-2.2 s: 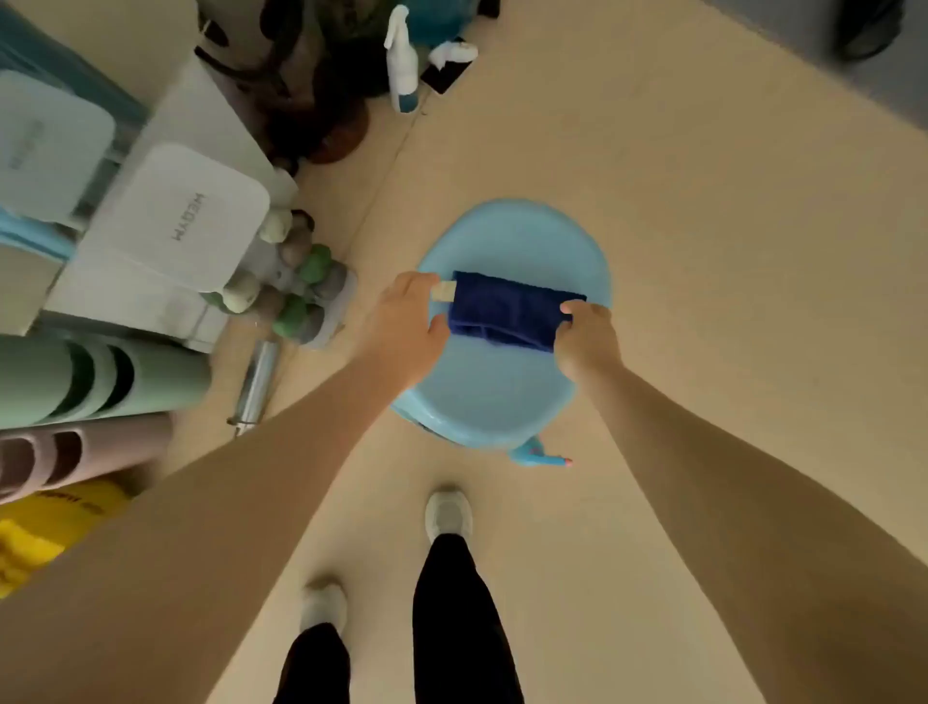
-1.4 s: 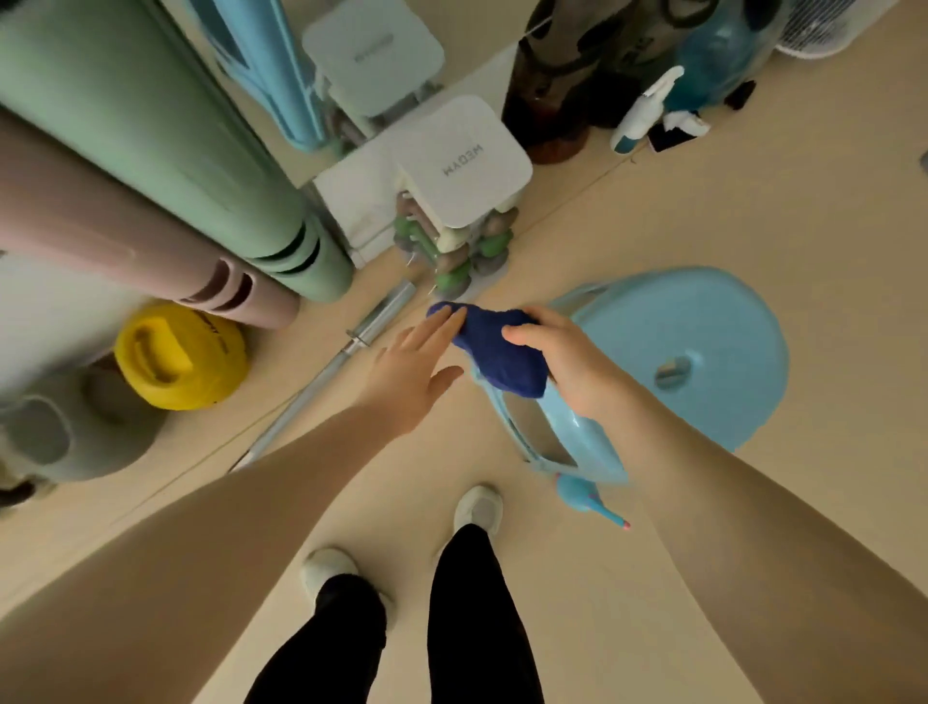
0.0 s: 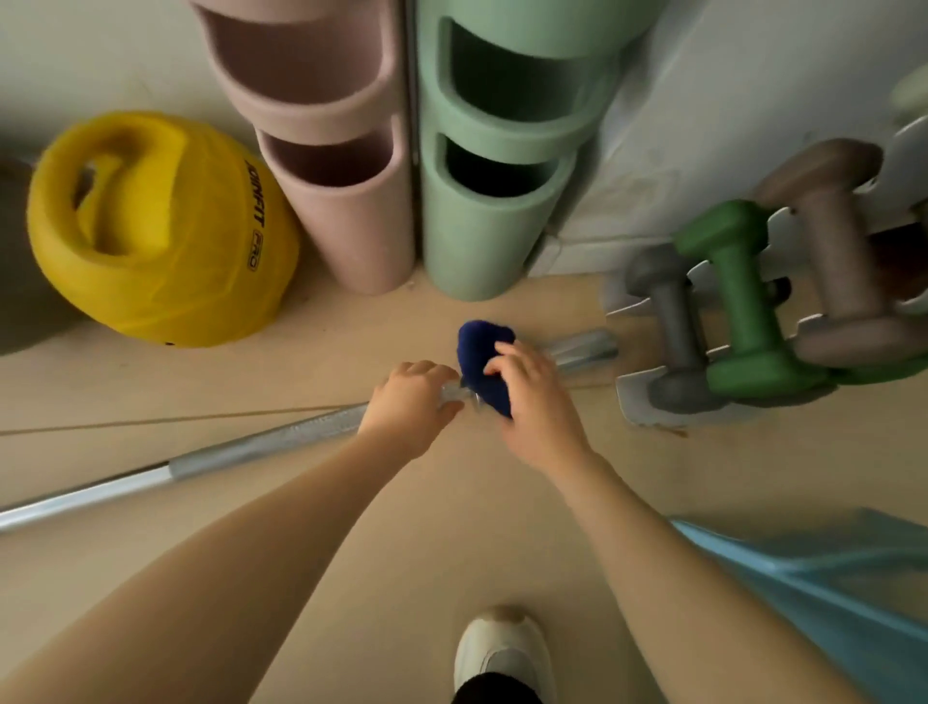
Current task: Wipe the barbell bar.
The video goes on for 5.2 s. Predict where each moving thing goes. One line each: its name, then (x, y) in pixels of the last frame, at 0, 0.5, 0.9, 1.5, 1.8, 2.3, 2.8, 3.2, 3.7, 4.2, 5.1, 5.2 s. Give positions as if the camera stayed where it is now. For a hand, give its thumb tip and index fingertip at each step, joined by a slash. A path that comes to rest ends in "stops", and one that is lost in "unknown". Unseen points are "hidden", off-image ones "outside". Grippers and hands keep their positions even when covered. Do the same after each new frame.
dark blue towel: (486, 363) (484, 377) (500, 363) (533, 362) (498, 362) (525, 359) (561, 332) (578, 329) (504, 383) (505, 385) (500, 342) (480, 354)
silver barbell bar: (84, 496) (154, 459) (154, 463) (164, 457) (168, 454) (192, 438) (225, 420) (240, 413) (246, 409) (235, 407) (132, 441) (117, 450)
left hand: (458, 398)/(454, 371) (475, 412)/(458, 379) (472, 396)/(462, 371) (483, 393)/(463, 353) (482, 396)/(466, 356) (476, 379)/(457, 339) (464, 358)/(458, 327) (479, 381)/(461, 326) (473, 377)/(457, 324) (471, 378)/(459, 326) (460, 367)/(456, 319) (443, 366)/(434, 314)
right hand: (497, 404)/(489, 365) (482, 384)/(475, 342) (490, 387)/(481, 357) (541, 328)/(538, 330) (497, 374)/(492, 367) (531, 359)/(528, 343) (570, 334)/(567, 318) (566, 345)/(586, 311) (522, 370)/(539, 368) (528, 370)/(526, 367) (492, 360)/(488, 316) (474, 375)/(466, 326)

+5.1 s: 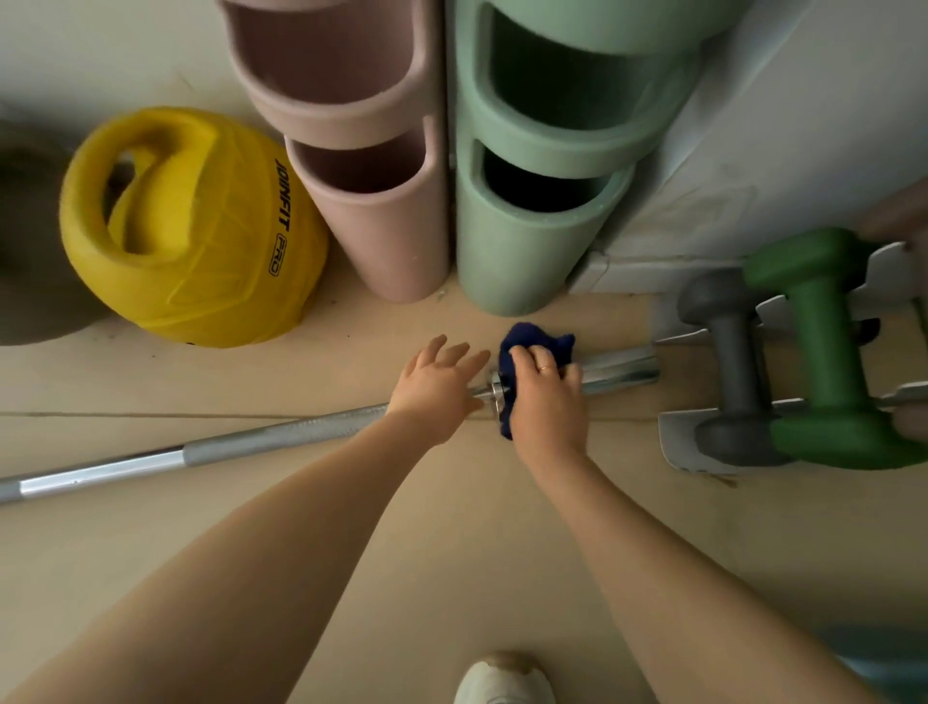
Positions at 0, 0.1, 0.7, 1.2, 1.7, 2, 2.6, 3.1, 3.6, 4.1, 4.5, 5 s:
dark blue towel: (531, 366) (508, 377) (533, 380) (466, 406) (458, 401) (458, 404) (398, 417) (423, 401) (438, 385) (424, 373) (411, 397) (387, 456)
silver barbell bar: (104, 470) (98, 477) (80, 498) (94, 495) (94, 500) (94, 498) (93, 498) (92, 476) (93, 462) (91, 455) (90, 491) (91, 525)
left hand: (484, 389)/(485, 336) (466, 386)/(462, 329) (355, 422)/(353, 374) (326, 452)/(332, 421) (320, 451)/(325, 427) (319, 452)/(326, 426) (320, 450)/(326, 425) (316, 425)/(316, 402) (313, 412)/(322, 396) (316, 403)/(316, 386) (332, 448)/(323, 409) (328, 465)/(327, 448)
right hand: (520, 384)/(520, 336) (499, 399)/(495, 344) (570, 357)/(569, 331) (480, 435)/(474, 412) (439, 430)/(439, 417) (470, 438)/(458, 410) (399, 440)/(386, 412) (436, 425)/(423, 400) (457, 420)/(438, 379) (418, 416)/(413, 375) (410, 439)/(400, 427) (397, 464)/(374, 431)

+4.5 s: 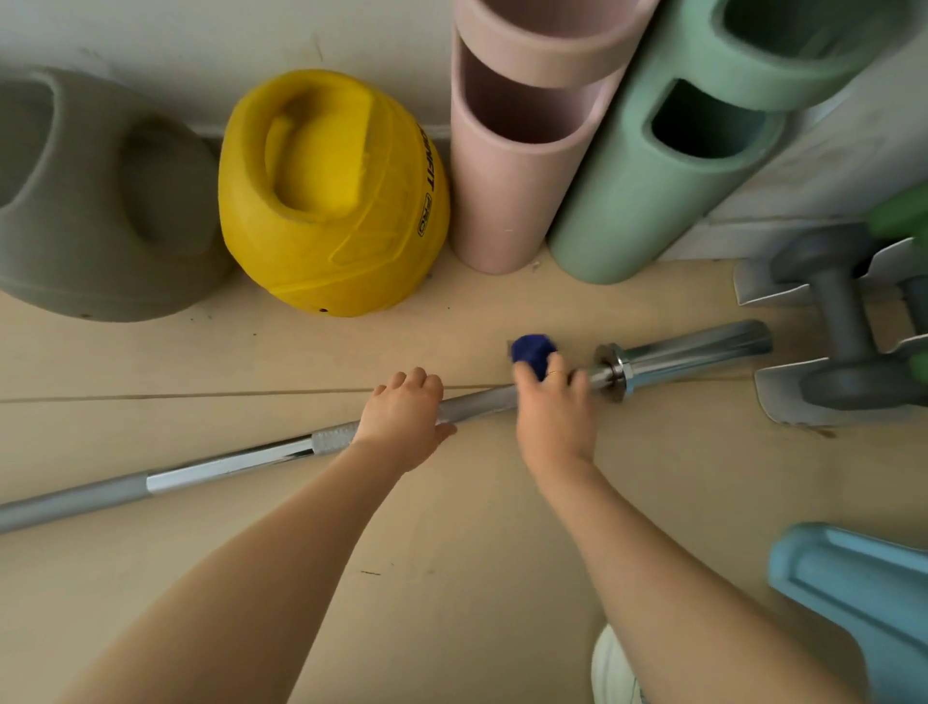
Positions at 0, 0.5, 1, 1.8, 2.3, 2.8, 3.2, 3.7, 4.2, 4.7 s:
dark blue towel: (534, 360) (514, 419) (514, 419) (462, 448) (466, 459) (396, 491) (360, 498) (322, 480) (353, 443) (425, 417)
silver barbell bar: (231, 463) (234, 498) (235, 504) (243, 509) (244, 514) (246, 516) (253, 509) (249, 494) (246, 469) (248, 473)
left hand: (455, 415)/(438, 379) (452, 432)/(444, 417) (449, 440)/(444, 425) (348, 485)/(333, 437) (320, 527)/(304, 496) (328, 540)/(305, 517) (320, 514)/(302, 499) (320, 507)/(306, 499) (299, 449)/(292, 417) (358, 498)/(346, 462)
right hand: (539, 400)/(521, 391) (527, 426)/(497, 396) (533, 424)/(511, 401) (474, 440)/(455, 415) (464, 432)/(461, 421) (374, 468)/(377, 452) (334, 474)/(337, 456) (321, 498)/(300, 460) (373, 460)/(336, 416) (453, 455)/(421, 414)

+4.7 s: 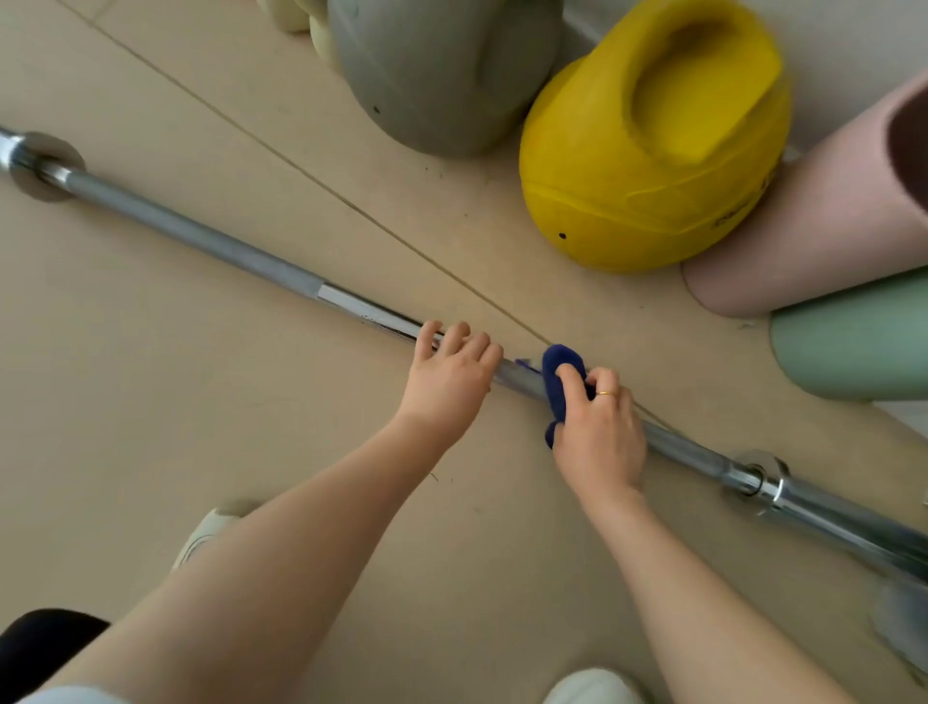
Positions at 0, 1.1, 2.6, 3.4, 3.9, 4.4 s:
dark blue towel: (563, 385) (660, 438) (595, 390) (481, 362) (453, 354) (455, 316)
silver barbell bar: (397, 324) (397, 323) (393, 324) (394, 327) (369, 326) (385, 303)
left hand: (462, 408)/(475, 373) (480, 409)/(512, 387) (444, 393)/(465, 372) (317, 299)/(334, 284) (273, 329)/(292, 314) (320, 264)/(337, 260)
right hand: (563, 433)/(562, 380) (675, 454)/(667, 411) (558, 444)/(565, 416) (486, 385)/(498, 342) (453, 381)/(467, 335) (425, 337)/(447, 293)

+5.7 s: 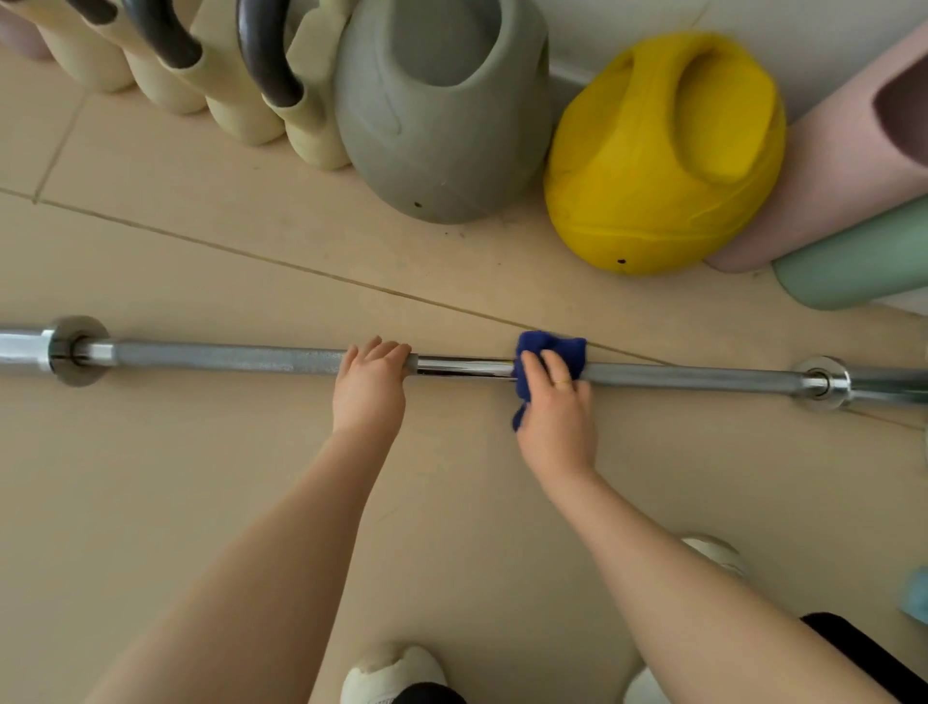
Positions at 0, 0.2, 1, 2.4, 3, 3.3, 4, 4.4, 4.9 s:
dark blue towel: (547, 366) (530, 379) (589, 365) (713, 339) (741, 358) (776, 342) (618, 349) (653, 346) (594, 399)
silver barbell bar: (464, 367) (463, 366) (491, 360) (488, 336) (513, 337) (516, 338) (507, 339) (489, 351) (484, 406)
left hand: (391, 362)/(401, 359) (388, 357)/(401, 352) (511, 399)/(521, 378) (532, 344)/(542, 327) (595, 372)/(606, 319) (605, 375)/(607, 326) (550, 355)/(549, 304) (539, 352)/(536, 333) (516, 426)/(532, 400)
right hand: (533, 406)/(527, 350) (552, 390)/(534, 343) (611, 402)/(594, 352) (719, 368)/(723, 323) (733, 376)/(729, 329) (767, 363)/(761, 333) (607, 376)/(596, 325) (641, 371)/(639, 341) (591, 398)/(576, 380)

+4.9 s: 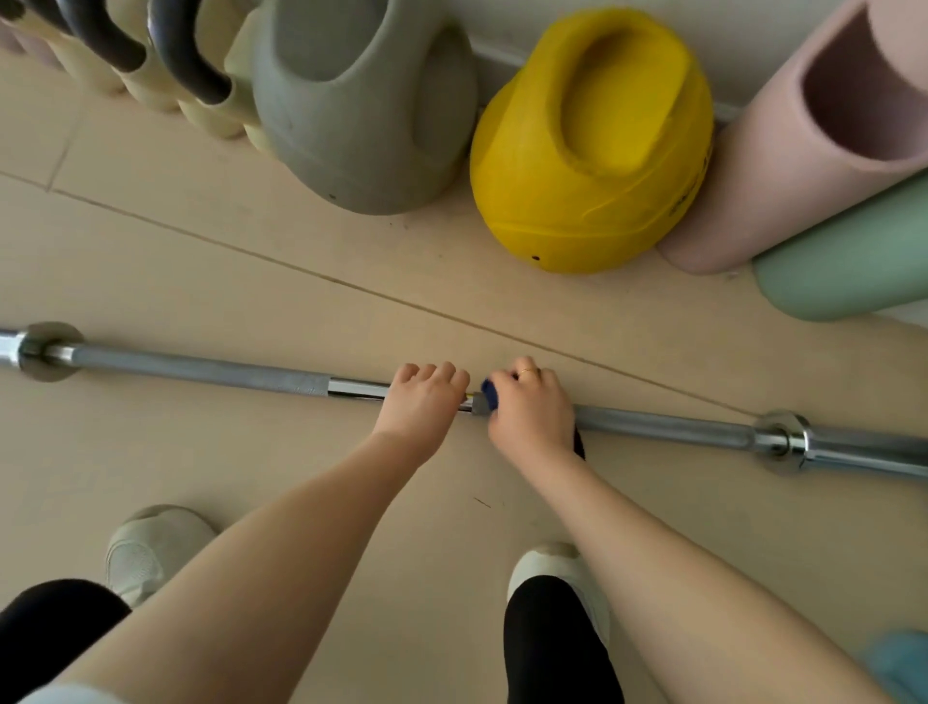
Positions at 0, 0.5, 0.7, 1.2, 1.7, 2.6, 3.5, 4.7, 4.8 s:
dark blue towel: (508, 398) (531, 414) (610, 412) (685, 413) (606, 436) (415, 426) (379, 413) (373, 342) (373, 351)
silver barbell bar: (402, 395) (402, 397) (400, 397) (400, 395) (400, 397) (400, 398) (401, 394) (407, 355) (410, 350)
left hand: (433, 418)/(453, 393) (491, 412)/(498, 370) (509, 406)/(522, 376) (509, 408)/(522, 384) (493, 404)/(512, 378) (317, 393)/(331, 345) (262, 426)/(271, 402) (284, 385)/(309, 366) (282, 381)/(311, 358)
right hand: (501, 397)/(494, 377) (545, 410)/(514, 386) (623, 438)/(604, 409) (689, 438)/(684, 410) (617, 433)/(609, 404) (415, 394)/(418, 382) (382, 388)/(390, 370) (365, 404)/(366, 345) (379, 377)/(378, 320)

